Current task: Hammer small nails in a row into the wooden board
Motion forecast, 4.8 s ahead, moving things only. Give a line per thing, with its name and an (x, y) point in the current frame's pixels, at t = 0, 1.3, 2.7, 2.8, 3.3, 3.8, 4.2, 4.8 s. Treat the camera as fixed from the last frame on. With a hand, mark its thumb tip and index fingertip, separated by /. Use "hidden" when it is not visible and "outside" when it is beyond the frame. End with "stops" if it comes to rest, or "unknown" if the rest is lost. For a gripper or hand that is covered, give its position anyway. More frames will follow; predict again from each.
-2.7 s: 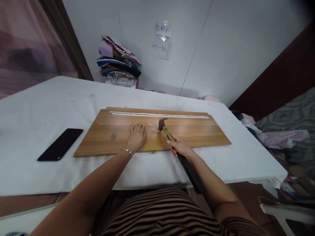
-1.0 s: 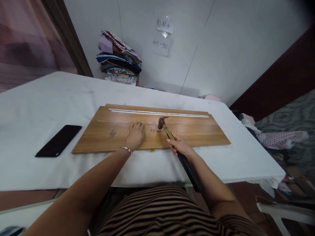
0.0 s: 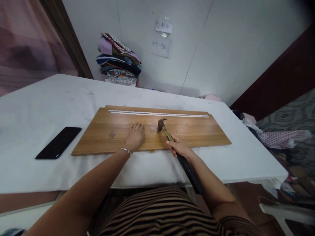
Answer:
claw hammer with black grip: (179, 156) (178, 156) (160, 140) (150, 137) (133, 154) (139, 157) stops
left hand: (142, 130)/(144, 127) (142, 131)/(144, 127) (160, 116)/(162, 121) (157, 111)/(158, 118) (153, 126)/(150, 133) (158, 130)/(156, 137) (156, 130)/(155, 136) (155, 129)/(155, 136)

